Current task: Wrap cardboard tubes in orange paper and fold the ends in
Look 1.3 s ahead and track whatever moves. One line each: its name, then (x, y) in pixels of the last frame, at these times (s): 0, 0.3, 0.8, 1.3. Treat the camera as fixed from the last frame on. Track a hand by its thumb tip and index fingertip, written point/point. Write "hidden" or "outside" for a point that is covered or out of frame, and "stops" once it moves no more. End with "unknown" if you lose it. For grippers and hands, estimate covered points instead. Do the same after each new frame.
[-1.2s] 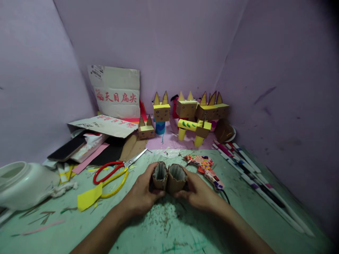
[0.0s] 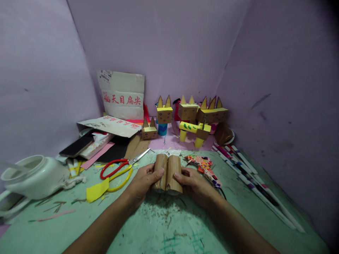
brown cardboard tube: (160, 173) (160, 173) (159, 173) (142, 149)
brown cardboard tube: (174, 175) (174, 174) (173, 174) (152, 152)
left hand: (168, 169)/(168, 166) (167, 167)/(168, 167) (160, 159)/(165, 171) (143, 141)/(140, 152)
right hand: (174, 175)/(165, 172) (174, 172)/(165, 172) (173, 168)/(166, 172) (150, 145)/(147, 155)

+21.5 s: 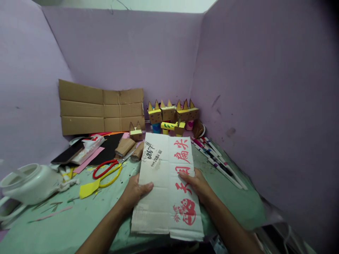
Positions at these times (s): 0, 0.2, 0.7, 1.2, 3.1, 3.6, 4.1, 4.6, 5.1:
small cardboard sheet with red lettering on its white side: (167, 183) (170, 178) (179, 208) (181, 192) (103, 115) stops
left hand: (157, 184)/(156, 175) (151, 177)/(154, 173) (129, 168)/(138, 155) (143, 159)/(139, 147) (96, 121)/(83, 115) unknown
right hand: (179, 172)/(177, 167) (184, 164)/(180, 160) (204, 197)/(193, 195) (205, 200)/(193, 197) (162, 171)/(155, 172) (192, 185)/(187, 178) (208, 189)/(205, 192) (207, 166)/(204, 167) (148, 162)/(147, 151)

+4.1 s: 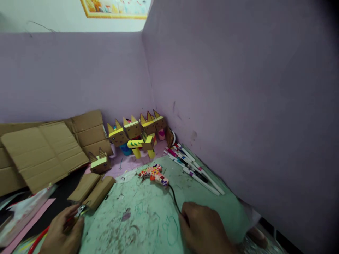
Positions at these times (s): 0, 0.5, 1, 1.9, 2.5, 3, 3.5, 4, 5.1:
brown cardboard tube: (100, 193) (100, 193) (100, 193) (111, 208) (110, 212) (112, 211) (113, 208) (107, 213) (108, 207)
left hand: (82, 216)/(79, 208) (80, 216)/(81, 209) (97, 206)/(94, 193) (104, 218)/(111, 206) (105, 221)/(111, 206) (108, 219)/(113, 208) (106, 219)/(108, 201) (98, 218)/(104, 203) (101, 219)/(112, 214)
right hand: (187, 214)/(184, 220) (179, 184)/(177, 186) (112, 203)/(111, 187) (111, 211)/(123, 193) (109, 221)/(118, 201) (110, 220)/(119, 201) (111, 218)/(119, 191) (109, 223)/(115, 195) (105, 217)/(113, 216)

